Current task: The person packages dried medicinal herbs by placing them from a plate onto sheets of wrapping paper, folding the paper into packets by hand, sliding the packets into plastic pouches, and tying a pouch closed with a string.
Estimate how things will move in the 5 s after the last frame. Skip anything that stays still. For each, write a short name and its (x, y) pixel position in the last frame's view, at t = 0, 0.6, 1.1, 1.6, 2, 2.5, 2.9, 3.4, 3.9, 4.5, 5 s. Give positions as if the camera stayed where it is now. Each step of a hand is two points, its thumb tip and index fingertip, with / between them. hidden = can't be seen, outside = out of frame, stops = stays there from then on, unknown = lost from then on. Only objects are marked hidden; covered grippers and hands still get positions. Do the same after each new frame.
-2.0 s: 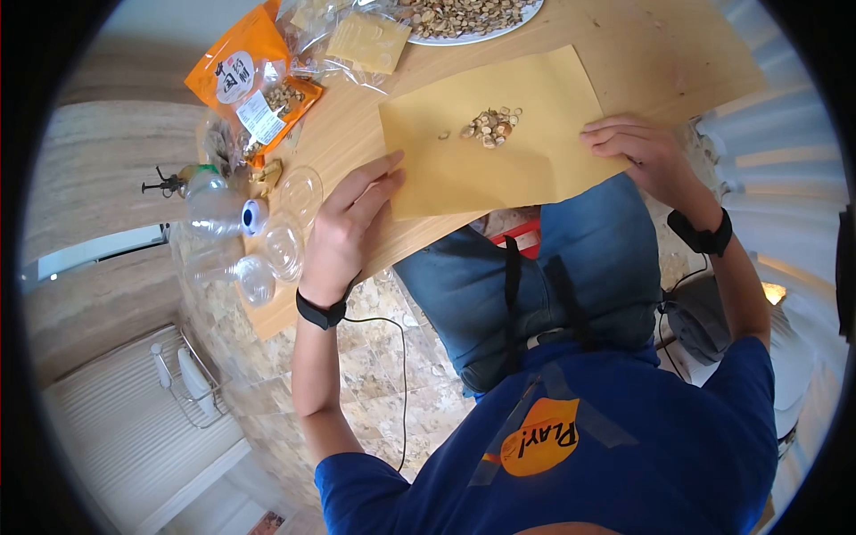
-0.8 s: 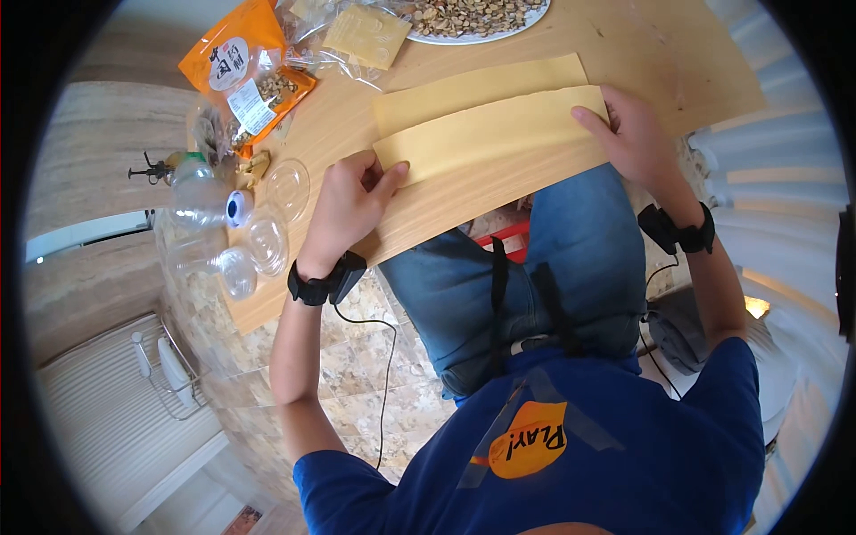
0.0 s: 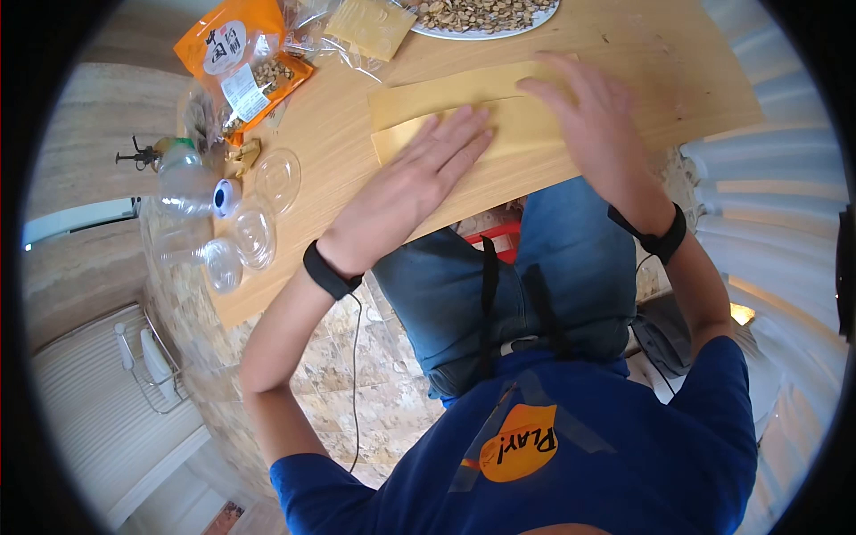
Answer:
yellow wrapping paper sheet: (492, 118) (497, 110) (499, 108) (493, 107) (495, 122) (507, 130) (500, 133) (472, 150) (449, 153) (477, 144) (486, 153)
left hand: (425, 172)/(468, 117) (472, 187)/(486, 128) (475, 116)/(458, 87) (448, 112)/(426, 59) (453, 124)/(437, 100) (445, 136)/(452, 123) (463, 136)/(453, 126) (429, 145)/(402, 115) (406, 123)/(386, 137) (426, 99)/(407, 87) (448, 94)/(444, 79)
right hand: (569, 118)/(539, 83) (569, 135)/(553, 95) (552, 89)/(535, 47) (555, 94)/(538, 59) (552, 111)/(548, 102) (579, 130)/(578, 125) (543, 110)/(547, 91) (512, 136)/(473, 131) (481, 155)/(479, 136) (480, 150)/(481, 114) (468, 140)/(479, 95)

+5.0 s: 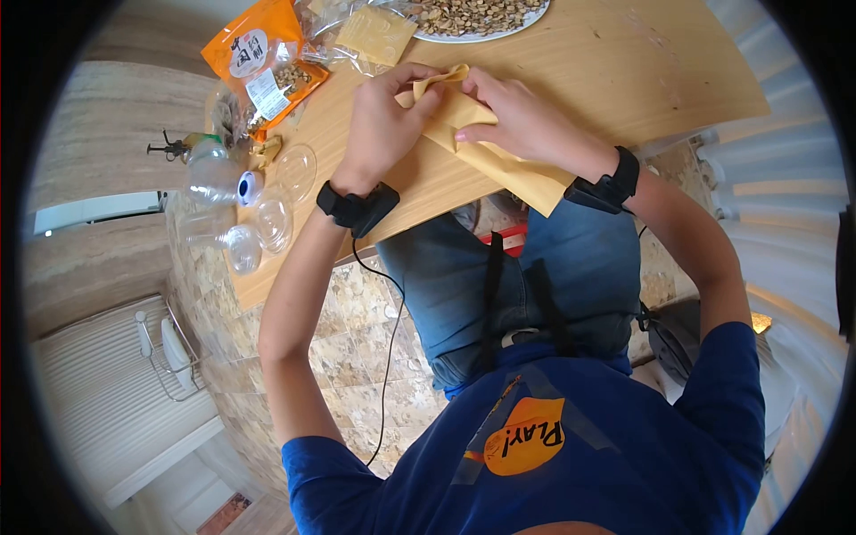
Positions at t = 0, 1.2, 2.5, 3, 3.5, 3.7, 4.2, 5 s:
yellow wrapping paper sheet: (479, 144) (500, 160) (533, 128) (514, 120) (516, 112) (516, 110) (515, 113) (521, 109)
left hand: (441, 91)/(438, 79) (461, 176)/(467, 166) (522, 164)/(527, 131) (517, 160)/(515, 143) (545, 185)/(527, 148) (550, 186)/(526, 145) (557, 191)/(526, 126) (548, 191)/(528, 131)
right hand: (462, 133)/(473, 92) (481, 148)/(481, 97) (554, 70)/(577, 46) (520, 99)/(532, 92) (506, 94)/(512, 69) (507, 93)/(517, 68) (505, 107)/(511, 72) (523, 43)/(530, 34)

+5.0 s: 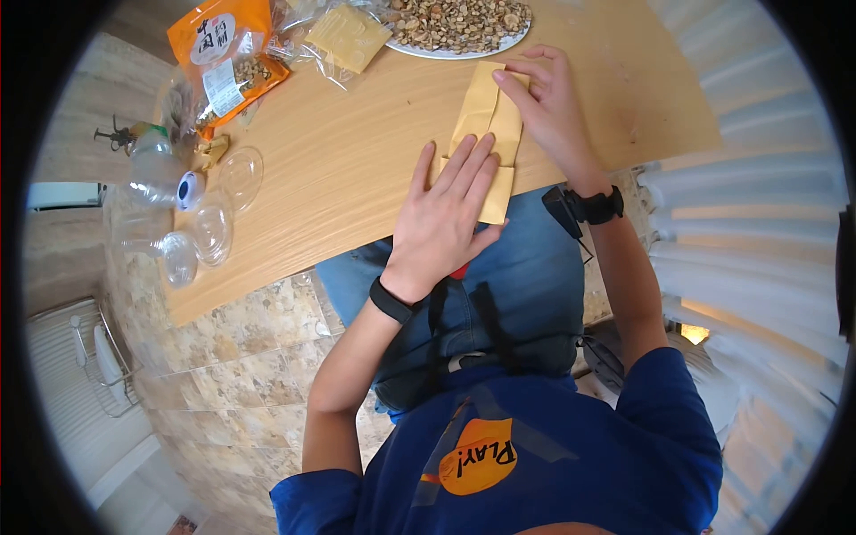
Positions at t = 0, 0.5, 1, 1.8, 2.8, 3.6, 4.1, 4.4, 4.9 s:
yellow wrapping paper sheet: (488, 134) (491, 139) (491, 144) (489, 147) (487, 140) (494, 141) (487, 163) (471, 166) (466, 169)
left hand: (505, 218)/(493, 157) (490, 228)/(495, 166) (490, 225)/(487, 176) (492, 236)/(503, 156) (515, 230)/(491, 155) (491, 221)/(495, 166) (483, 222)/(476, 173) (480, 238)/(471, 191) (455, 205)/(447, 180)
right hand: (503, 68)/(509, 59) (487, 83)/(495, 80) (503, 62)/(501, 60) (475, 95)/(477, 100) (503, 115)/(493, 101) (485, 101)/(486, 88) (492, 158)/(470, 126) (468, 187)/(461, 133) (475, 215)/(468, 129)

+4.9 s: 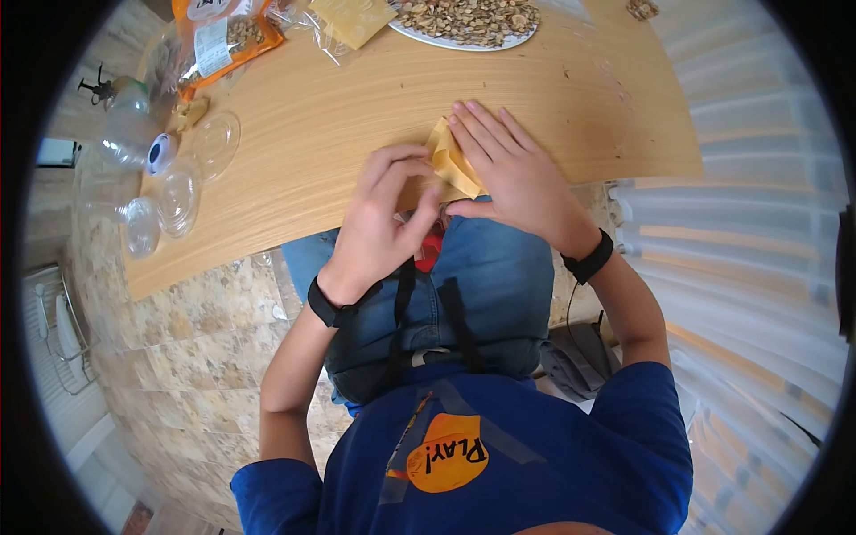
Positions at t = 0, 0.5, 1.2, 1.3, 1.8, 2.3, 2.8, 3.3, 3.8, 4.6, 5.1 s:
yellow wrapping paper sheet: (455, 160) (458, 160) (449, 162) (453, 164) (450, 166) (442, 178) (423, 230) (422, 216) (421, 201) (388, 144) (372, 137)
left hand: (440, 196)/(435, 169) (459, 198)/(445, 141) (421, 163)/(419, 137) (426, 158)/(426, 133) (413, 156)/(439, 133) (417, 199)/(431, 143) (395, 226)/(417, 195) (383, 230)/(398, 205) (422, 191)/(428, 186) (388, 172)/(386, 135) (368, 161)/(364, 128)
right hand: (456, 208)/(461, 121) (462, 202)/(461, 117) (461, 203)/(450, 123) (462, 202)/(451, 125) (466, 200)/(453, 125) (470, 205)/(448, 139) (452, 230)/(433, 192) (466, 208)/(443, 189) (461, 186)/(436, 173) (513, 99)/(509, 66) (564, 8)/(562, 3)

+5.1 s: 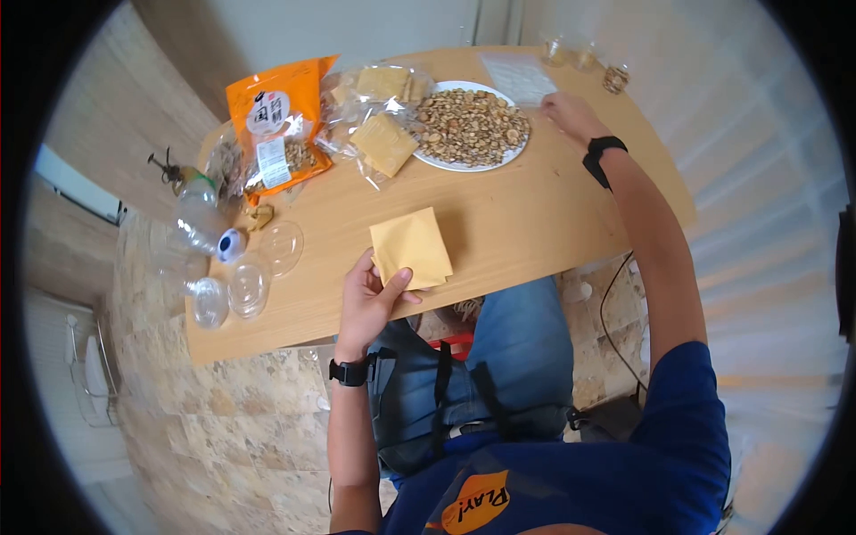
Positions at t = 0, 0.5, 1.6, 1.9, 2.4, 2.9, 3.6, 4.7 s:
yellow wrapping paper sheet: (411, 250) (412, 248) (406, 249) (358, 244) (312, 292) (346, 277) (362, 255) (396, 306)
clear plastic pouch: (519, 79) (573, 78) (582, 88) (531, 192) (419, 288) (413, 288) (420, 280) (417, 257)
left hand: (409, 269)/(404, 244) (410, 268)/(408, 241) (408, 267)/(404, 242) (368, 267)/(366, 252) (321, 311)/(316, 298) (350, 298)/(346, 283) (363, 270)/(359, 258) (396, 317)/(397, 320)
right hand: (547, 111)/(545, 105) (578, 83)/(576, 81) (586, 56)/(592, 56) (535, 79)/(527, 94) (424, 223)/(413, 180) (443, 310)/(428, 291) (444, 305)/(439, 297) (427, 288)/(416, 267)

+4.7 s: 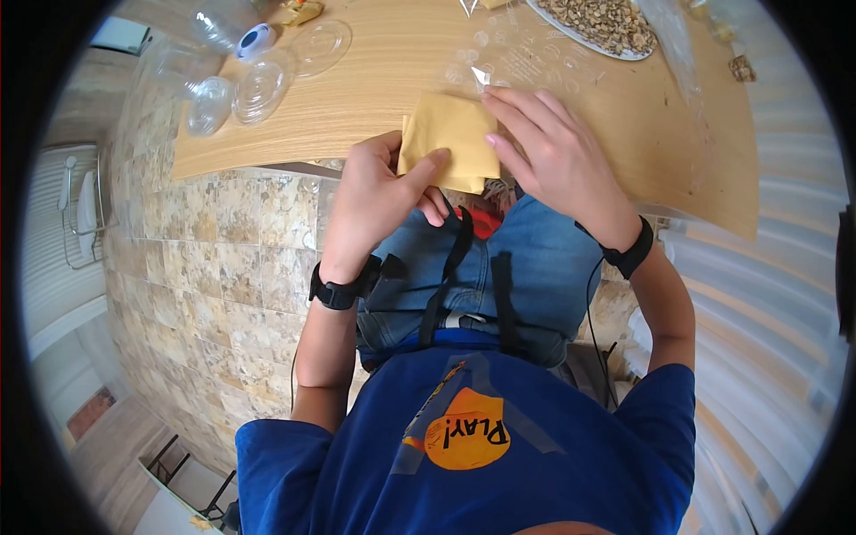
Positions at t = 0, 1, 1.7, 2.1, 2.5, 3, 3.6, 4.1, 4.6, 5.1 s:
yellow wrapping paper sheet: (451, 140) (491, 104) (503, 93) (512, 79) (515, 81) (512, 84) stops
clear plastic pouch: (506, 91) (496, 101) (495, 120) (486, 112) stops
left hand: (446, 153)/(444, 159) (458, 128)/(466, 134) (373, 154)/(379, 165) (449, 186)/(449, 211) (439, 175)/(453, 184) (443, 185)/(462, 185) (446, 186)/(460, 183) (448, 190)/(461, 190) (446, 184)/(458, 191) (441, 179)/(453, 186)
right hand: (500, 134)/(498, 103) (465, 200)/(476, 151) (473, 202)/(462, 161) (470, 165)/(459, 140) (470, 171)/(463, 158) (467, 184)/(470, 175) (464, 193)/(461, 180) stops

